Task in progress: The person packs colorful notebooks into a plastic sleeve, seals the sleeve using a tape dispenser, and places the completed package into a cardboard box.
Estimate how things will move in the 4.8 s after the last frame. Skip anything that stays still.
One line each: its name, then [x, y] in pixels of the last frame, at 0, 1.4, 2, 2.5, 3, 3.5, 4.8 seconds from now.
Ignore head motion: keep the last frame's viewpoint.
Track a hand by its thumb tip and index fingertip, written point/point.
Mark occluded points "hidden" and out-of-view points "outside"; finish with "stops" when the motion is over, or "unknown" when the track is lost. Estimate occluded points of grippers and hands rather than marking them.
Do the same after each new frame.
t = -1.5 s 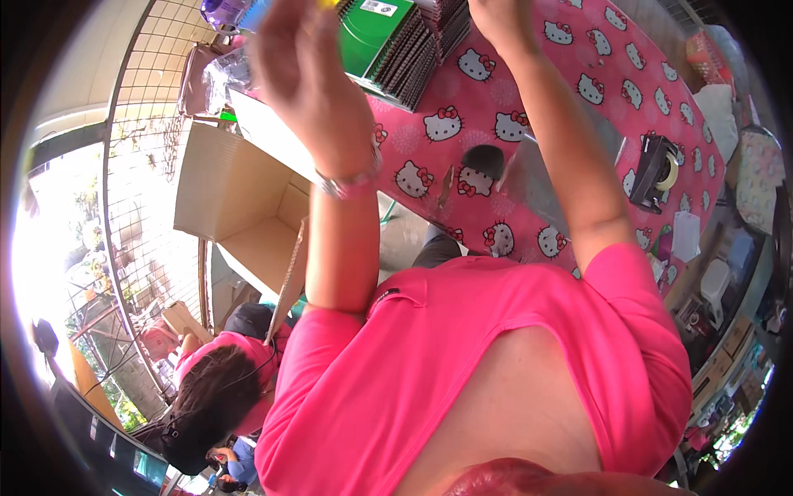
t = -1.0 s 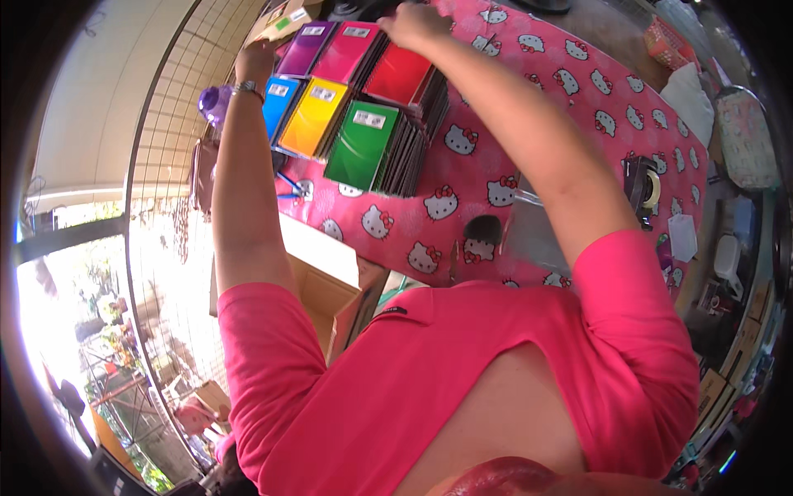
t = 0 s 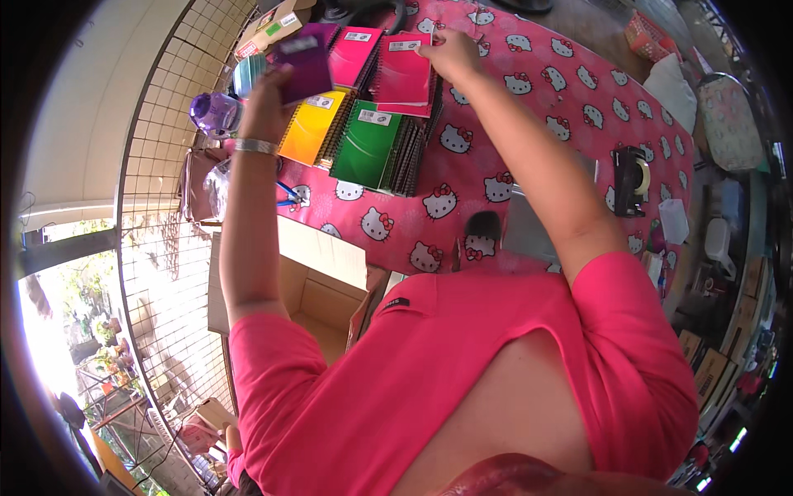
bundle of colorful spiral notebooks: [301, 64] [288, 218] [280, 218] [260, 237] [321, 238] [562, 217] [542, 242]
pink spiral notebook: [404, 71] [277, 205] hidden hidden hidden hidden hidden
green spiral notebook: [367, 144] [294, 177] [276, 215] hidden hidden hidden hidden
yellow spiral notebook: [311, 126] [311, 126] [298, 115] [251, 232] hidden hidden hidden
blue spiral notebook: [275, 107] [275, 107] [275, 107] [270, 112] [313, 222] hidden [523, 240]
left hand: [283, 65]/[289, 64] [243, 208]/[275, 182] [256, 215]/[269, 198] [237, 242]/[247, 219] [273, 230]/[318, 190] [548, 232]/[550, 203] [514, 245]/[526, 229]
right hand: [408, 50]/[433, 34] [299, 144]/[314, 76] [285, 91]/[297, 60] [281, 149]/[264, 132] [385, 261]/[361, 228] [550, 240]/[576, 206] [559, 247]/[554, 225]

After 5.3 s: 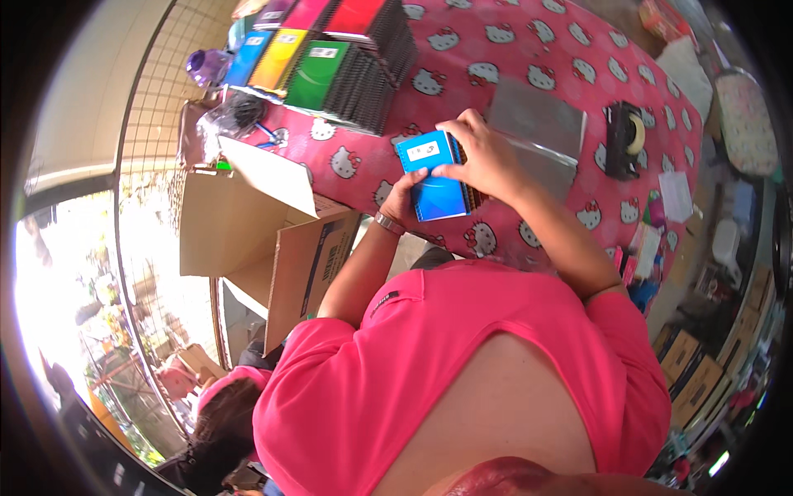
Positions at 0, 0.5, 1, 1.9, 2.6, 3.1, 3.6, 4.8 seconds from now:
bundle of colorful spiral notebooks: [441, 181] [376, 182] [378, 192] [521, 174] [526, 167] [526, 144] stops
blue spiral notebook: [432, 175] [249, 43] [238, 19] [258, 41] stops
clear plastic sleeve: hidden hidden hidden hidden hidden [511, 174] [513, 185] [531, 181]
left hand: [418, 168]/[441, 160] [356, 183]/[378, 171] [361, 190]/[384, 185] [508, 186]/[515, 155] [485, 184]/[484, 156] [484, 193]/[490, 189] [489, 190]/[493, 183] [509, 169]/[514, 156]
right hand: [442, 169]/[445, 128] [257, 21]/outside [243, 17]/[261, 3] [516, 189]/[538, 162] [519, 172]/[545, 151] [539, 138]/[545, 154] [522, 205]/[528, 195] [563, 159]/[563, 152]

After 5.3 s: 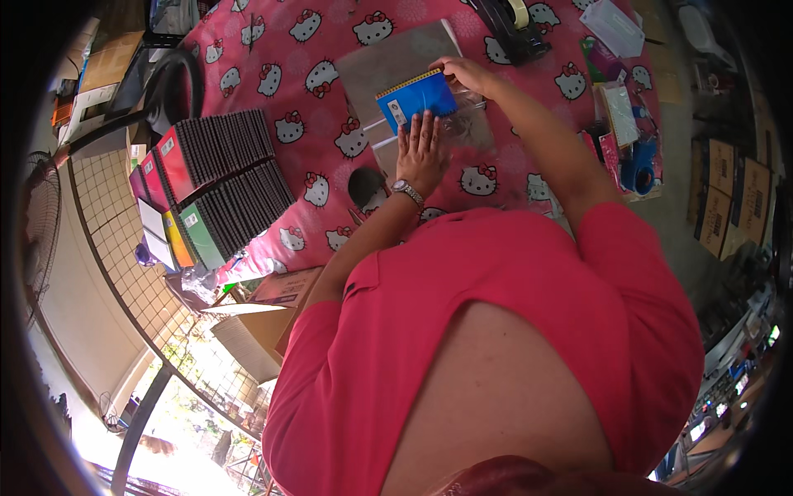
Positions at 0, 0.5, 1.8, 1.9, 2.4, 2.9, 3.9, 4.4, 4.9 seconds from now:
bundle of colorful spiral notebooks: [416, 100] [419, 104] [428, 99] [429, 99] [422, 97] [419, 97] [414, 100] [413, 101] [441, 126]
clear plastic sleeve: [454, 119] [445, 106] [426, 93] [435, 94] [428, 95] [425, 95] [418, 101] [414, 98] [428, 141]
left hand: [452, 153]/[437, 119] [447, 156]/[439, 122] [413, 112]/[411, 85] [411, 109]/[409, 87] [411, 108]/[408, 106] [422, 118]/[406, 91] [421, 127]/[416, 100] [414, 142]/[404, 114] [414, 86]/[413, 100]
right hand: [441, 70]/[428, 71] [426, 77]/[426, 74] [455, 82]/[450, 76] [475, 86]/[471, 77] [400, 149]/[406, 111] [531, 32]/[532, 36] [429, 108]/[437, 104] [438, 100]/[452, 84] [480, 124]/[460, 127]

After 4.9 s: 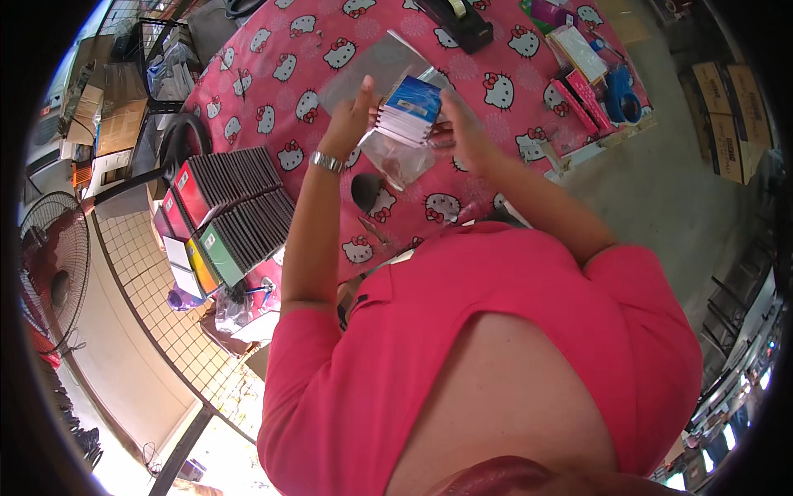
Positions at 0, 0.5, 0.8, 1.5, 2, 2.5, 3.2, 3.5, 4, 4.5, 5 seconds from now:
bundle of colorful spiral notebooks: [408, 112] [414, 130] [416, 132] [415, 143] [417, 130] [416, 134] [423, 133] [405, 145] [401, 154] stops
clear plastic sleeve: [403, 130] [409, 136] [413, 140] [414, 143] [417, 135] [417, 139] [423, 138] [405, 149] [403, 155] stops
left hand: [370, 83]/[381, 102] [360, 131]/[363, 118] [397, 131]/[407, 116] [411, 151]/[409, 139] [412, 140]/[400, 137] [401, 126]/[403, 124] [404, 120]/[390, 113] [400, 147]/[400, 144] [402, 164]/[380, 144] [384, 164]/[384, 142] [387, 158]/[390, 144]
right hand: [439, 96]/[431, 111] [448, 98]/[437, 85] [428, 123]/[410, 104] [426, 146]/[428, 135] [473, 17]/[478, 15] [471, 19]/[471, 23] [416, 123]/[428, 106] [413, 156]/[384, 132] [421, 156]/[404, 124] [419, 139]/[400, 127] [415, 144]/[402, 133]

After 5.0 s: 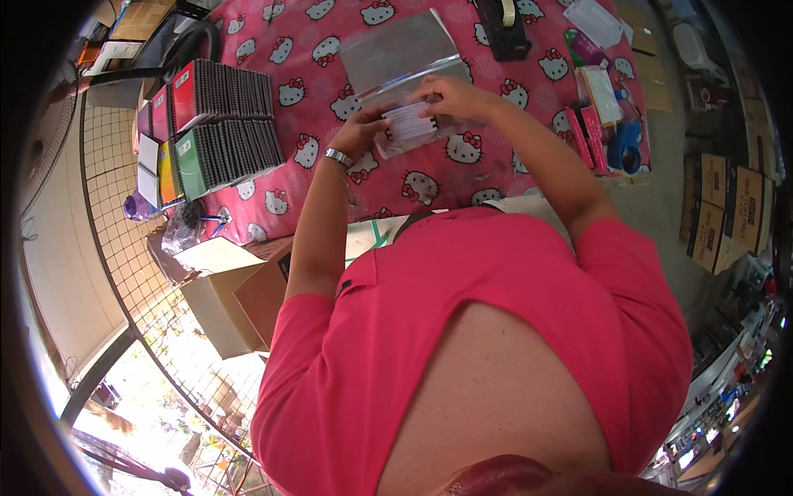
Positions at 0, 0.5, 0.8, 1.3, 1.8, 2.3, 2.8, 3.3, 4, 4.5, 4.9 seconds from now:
bundle of colorful spiral notebooks: [409, 124] [414, 125] [412, 126] [413, 119] [409, 117] [420, 111] [222, 201] [282, 300] stops
clear plastic sleeve: [409, 128] [414, 125] [412, 126] [411, 121] [409, 120] [420, 111] [225, 179] [281, 301] [281, 295] hidden hidden
open cardboard box: [235, 295] [235, 295] [235, 295] [235, 295] [235, 295] [235, 295] [235, 295] [228, 342] [252, 312] [240, 294] [240, 294]
left hand: [390, 121]/[398, 110] [401, 136]/[403, 120] [403, 133]/[398, 125] [411, 125]/[389, 124] [403, 120]/[397, 109] [418, 124]/[420, 97] [248, 182]/[175, 176] [269, 296]/[258, 301] [290, 277]/[285, 282] [258, 249]/[250, 243] [352, 162]/[341, 154]
right hand: [423, 116]/[414, 103] [433, 133]/[423, 121] [419, 127]/[419, 116] [521, 37]/[528, 38] [483, 72]/[483, 74] [432, 95]/[434, 90] [284, 173]/[262, 137] [276, 311]/[270, 314] [326, 287]/[293, 289] [396, 144]/[367, 112] [434, 53]/[459, 46]

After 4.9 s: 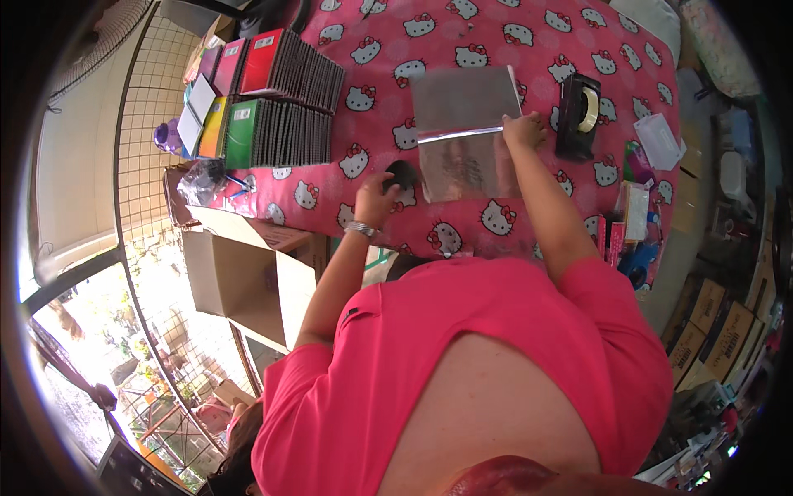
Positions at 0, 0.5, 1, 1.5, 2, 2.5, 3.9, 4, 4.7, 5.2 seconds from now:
blue spiral notebook: [196, 114] [196, 114] [196, 114] [193, 113] [187, 128] stops
stack of clear plastic sleeves: [468, 133] [458, 79] [443, 50] [424, 46] stops
small black round object: [399, 176] [411, 157] [386, 71] hidden hidden hidden [381, 77] [381, 77] [381, 77] hidden
purple spiral notebook: [208, 62] [208, 62] [208, 62] [208, 62] [210, 69] [219, 58] [202, 114] [228, 157] hidden hidden
pink spiral notebook: [229, 67] [229, 67] [229, 67] [228, 66] [230, 62] [265, 59] [201, 147] [214, 179] [223, 204] [243, 211]
green spiral notebook: [240, 134] [240, 134] [240, 134] [240, 134] [240, 134] [240, 134] [248, 127] [249, 127] [221, 153] [228, 215]
left hand: [397, 189]/[389, 176] [412, 164]/[408, 152] [385, 72]/[364, 61] [230, 87]/[208, 86] [204, 70]/[198, 65] [236, 59]/[231, 55] [201, 153]/[215, 140] [206, 188]/[219, 175] [211, 211]/[223, 198] [216, 225]/[220, 213]
right hand: [509, 116]/[533, 118] [482, 48]/[474, 27] [444, 49]/[445, 32] [243, 51]/[266, 31] [247, 38]/[258, 19] [286, 50]/[326, 24] [199, 140]/[200, 91] [248, 111]/[264, 66] [218, 146]/[222, 117] [234, 134]/[228, 136]

